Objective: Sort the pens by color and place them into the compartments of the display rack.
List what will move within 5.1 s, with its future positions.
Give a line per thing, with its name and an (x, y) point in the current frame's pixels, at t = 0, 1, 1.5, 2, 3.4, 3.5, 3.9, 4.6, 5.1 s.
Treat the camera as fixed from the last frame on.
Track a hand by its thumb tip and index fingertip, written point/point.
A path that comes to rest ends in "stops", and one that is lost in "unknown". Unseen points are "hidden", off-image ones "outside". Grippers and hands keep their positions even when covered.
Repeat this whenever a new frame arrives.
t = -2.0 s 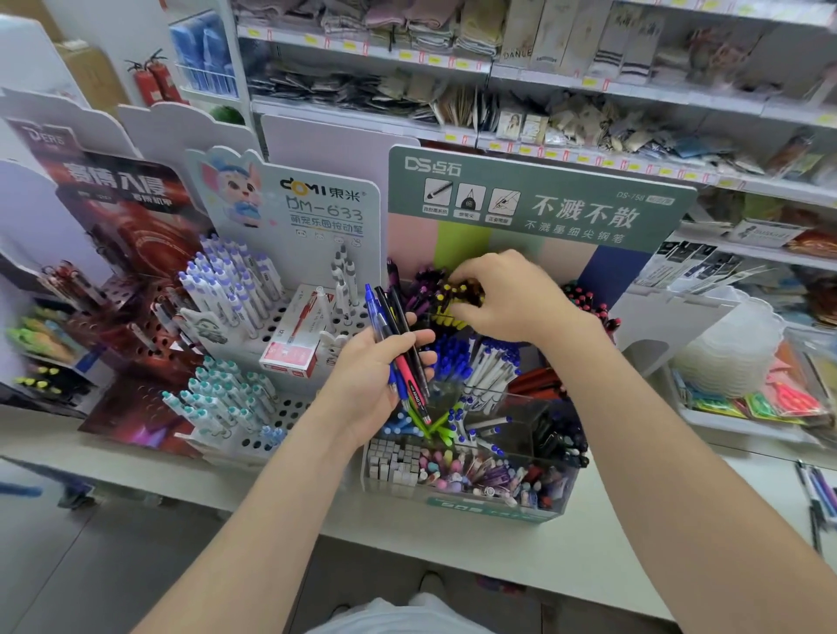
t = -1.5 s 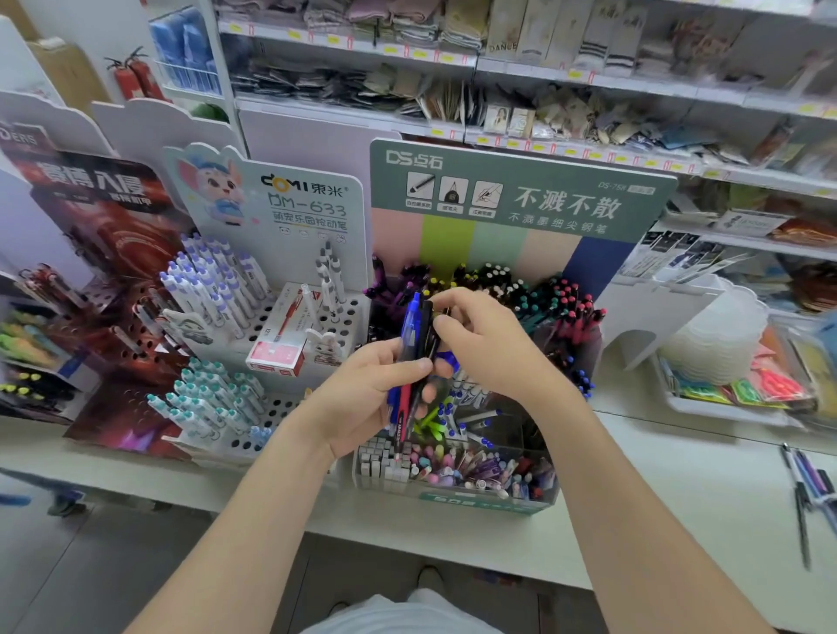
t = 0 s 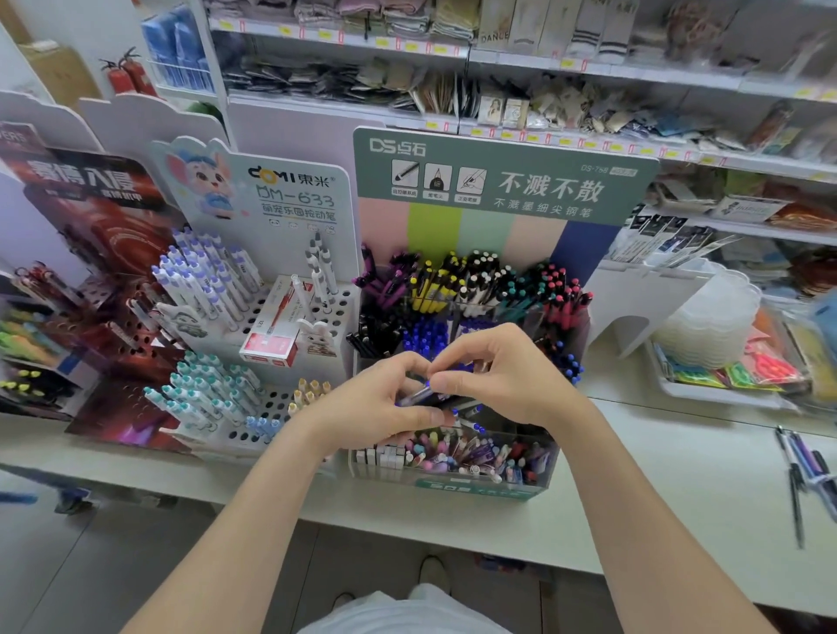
blue pen: (421, 393) (481, 328) hidden hidden hidden hidden hidden hidden hidden
red and black pen: hidden hidden hidden hidden (378, 398) (379, 397) (370, 386) (317, 318) (328, 349)
small bunch of black pens: hidden (392, 320) (407, 325) (386, 314) (403, 330) (406, 331) (404, 342) (387, 290) hidden
left hand: (445, 413)/(441, 385) (406, 349)/(394, 341) (423, 332)/(397, 326) (395, 332)/(395, 329) (391, 348)/(412, 335) (397, 353)/(413, 343) (394, 358)/(401, 352) (320, 317)/(336, 310) (319, 324)/(318, 297)
right hand: (434, 377)/(431, 373) (492, 323)/(491, 322) (447, 310)/(446, 318) (433, 316)/(435, 318) (428, 305)/(426, 338) (418, 315)/(415, 340) (415, 325)/(411, 307) (388, 287)/(385, 280) (395, 331)/(399, 313)

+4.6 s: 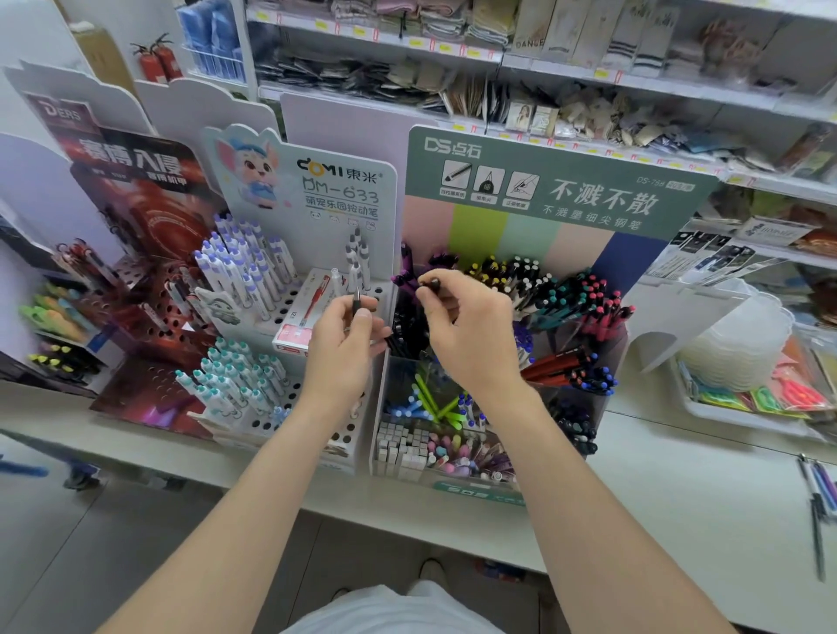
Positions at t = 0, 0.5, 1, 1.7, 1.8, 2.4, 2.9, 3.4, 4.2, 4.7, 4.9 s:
red and black pen: (356, 314) (365, 345) (532, 310) hidden hidden hidden hidden hidden hidden hidden hidden
slim black pen: (817, 537) (817, 537) (817, 537) (817, 537) (817, 537) (817, 537) (817, 537) (817, 537) (817, 537) (806, 521) (798, 498)
white pen with blue trim: outside outside outside outside outside outside outside outside outside outside (829, 512)
left hand: (359, 313)/(374, 307) (357, 319)/(357, 292) (495, 296)/(492, 304) (620, 325)/(602, 283) (612, 320)/(602, 283) (585, 327)/(598, 285) (645, 404)/(645, 404) outside outside (814, 526)/(803, 523) (807, 498)/(799, 500)
right hand: (432, 287)/(428, 280) (431, 331)/(435, 314) (563, 316)/(545, 320) (634, 293)/(624, 274) (647, 294)/(639, 275) (621, 318)/(636, 280) (654, 446)/(642, 419) outside outside outside outside

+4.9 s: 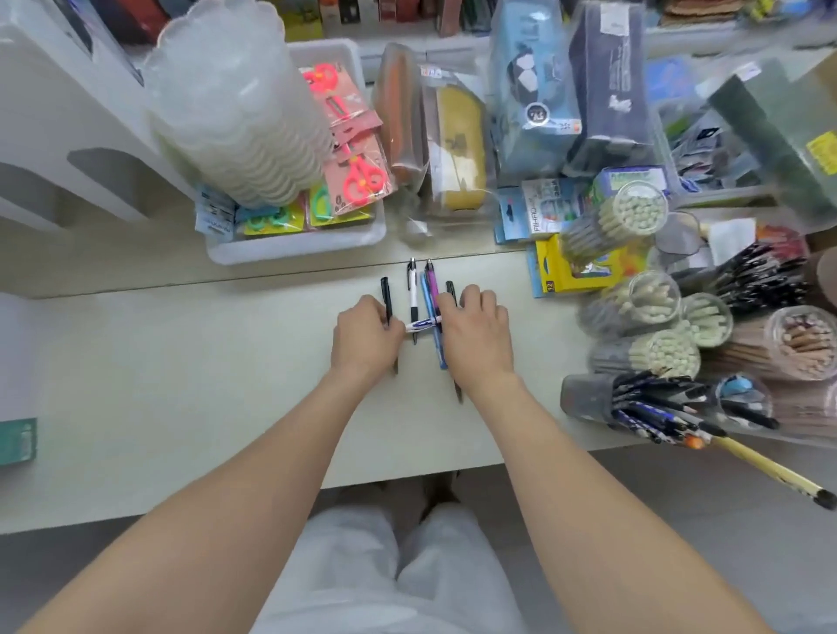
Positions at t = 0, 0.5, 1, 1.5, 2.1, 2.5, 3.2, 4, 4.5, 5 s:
slim black pen: (390, 320) (423, 290) (418, 323) (388, 325) (306, 399) (116, 502) outside outside outside hidden
pair of black pens: (454, 333) (455, 325) (452, 332) (425, 318) (359, 383) (210, 458) outside outside outside outside
light blue pen: (433, 320) (438, 315) (431, 329) (403, 329) (378, 434) (175, 560) outside outside outside outside
purple pen: (434, 293) (445, 298) (440, 321) hidden hidden hidden hidden hidden hidden outside
white pen with black grip: (413, 299) (429, 290) hidden hidden (350, 402) (174, 472) hidden hidden hidden hidden
white pen with blue trim: (429, 323) (468, 311) hidden hidden (382, 418) (180, 505) outside hidden hidden outside
left hand: (387, 321)/(383, 325) (442, 297)/(414, 290) (421, 343)/(422, 352) (449, 315)/(463, 338) (355, 365)/(384, 378) (154, 476)/(207, 469) outside outside outside outside
right hand: (465, 344)/(451, 314) (444, 347)/(476, 326) (451, 361)/(451, 355) (432, 364)/(442, 336) (428, 421)/(395, 411) (174, 468)/(130, 425) outside outside outside outside

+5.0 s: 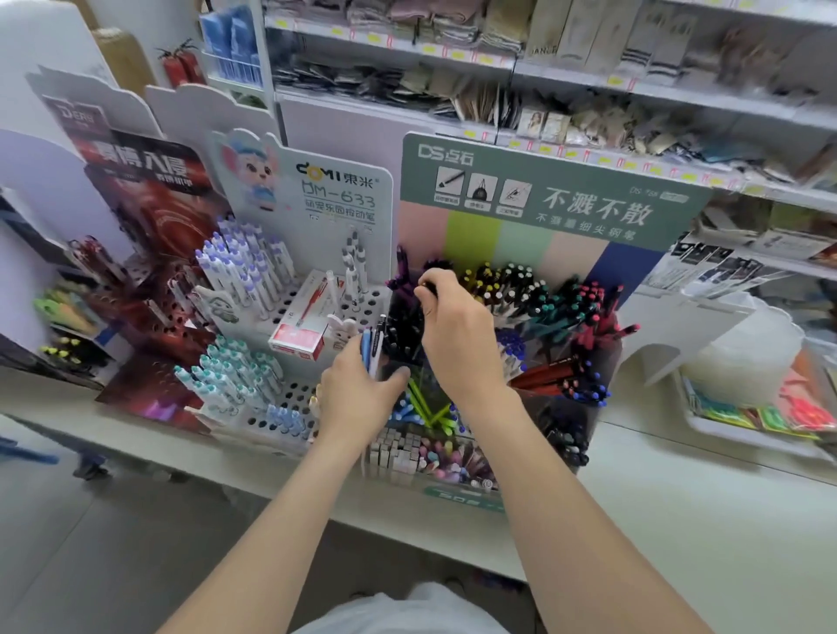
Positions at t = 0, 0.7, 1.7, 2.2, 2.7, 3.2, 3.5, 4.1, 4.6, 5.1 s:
light blue pen: (366, 356) (358, 342) (438, 417) (447, 398) (455, 392) (449, 388) (449, 376) (471, 410) (556, 385) (419, 390)
purple pen: (381, 348) (363, 322) (415, 348) (441, 360) (446, 357) (445, 370) (440, 374) (471, 384) (446, 344) (371, 357)
white pen with black grip: hidden hidden (491, 358) (590, 297) hidden hidden hidden hidden hidden hidden
white pen with blue trim: (375, 356) (370, 320) (470, 381) (457, 385) (469, 383) (539, 398) (498, 420) hidden hidden hidden
left hand: (406, 366)/(386, 361) (378, 330)/(379, 338) (469, 382)/(481, 390) (459, 357)/(472, 350) (468, 356)/(479, 347) (460, 370)/(470, 375) (449, 375)/(467, 378) (478, 396)/(494, 380) (445, 354)/(466, 351) (367, 376)/(394, 369)
right hand: (427, 286)/(428, 284) (418, 347)/(408, 310) (488, 358)/(489, 346) (607, 296)/(609, 289) (526, 309)/(534, 276) (550, 366)/(533, 364) (511, 433)/(504, 427) (504, 377)/(491, 368) (595, 370)/(587, 363) (420, 392)/(413, 380)

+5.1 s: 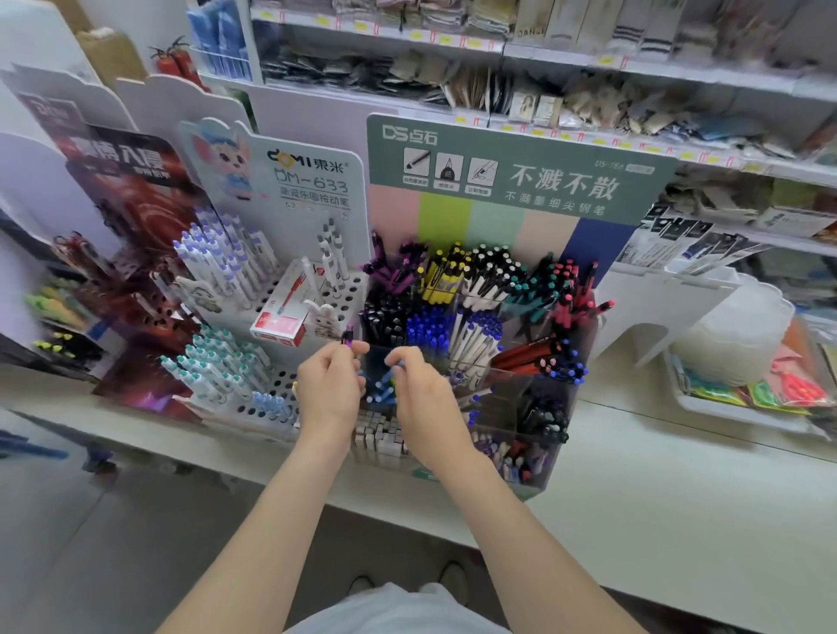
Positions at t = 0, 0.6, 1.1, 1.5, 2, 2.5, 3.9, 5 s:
purple pen: (347, 341) (424, 342) (427, 251) hidden hidden hidden hidden hidden
left hand: (343, 360)/(370, 353) (422, 340)/(437, 325) (364, 280)/(356, 259) (384, 276)/(396, 254) (417, 287)/(401, 252) (447, 277)/(452, 229) (499, 293)/(511, 274) (523, 369)/(508, 344)
right hand: (397, 375)/(390, 363) (435, 358)/(441, 323) (450, 236)/(457, 227) (412, 261)/(419, 268) (486, 289)/(520, 266) (518, 290)/(543, 254) (563, 317)/(590, 276) (570, 360)/(594, 352)

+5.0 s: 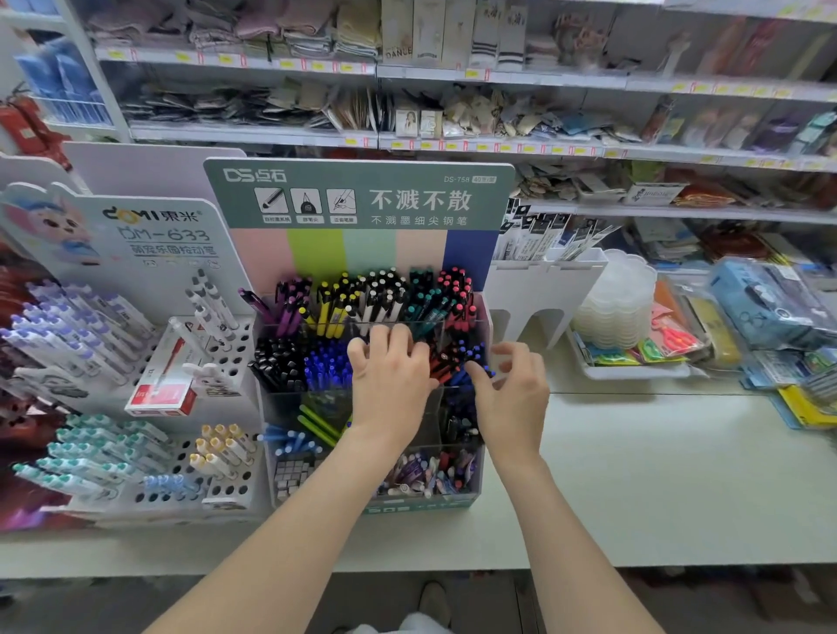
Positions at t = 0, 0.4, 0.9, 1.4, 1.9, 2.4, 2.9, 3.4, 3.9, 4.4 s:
left hand: (432, 383)/(412, 362) (428, 380)/(417, 340) (337, 393)/(338, 343) (335, 374)/(337, 345) (377, 450)/(346, 415) (337, 438)/(338, 425) (360, 423)/(373, 406) (356, 430)/(357, 414) (317, 440)/(319, 417) (341, 449)/(328, 432)
right hand: (472, 364)/(492, 352) (474, 381)/(489, 363) (431, 375)/(429, 348) (346, 377)/(385, 356) (396, 379)/(402, 369) (362, 438)/(404, 404) (387, 439)/(383, 410) (377, 433)/(385, 402) (360, 428)/(367, 416) (362, 427)/(358, 424)

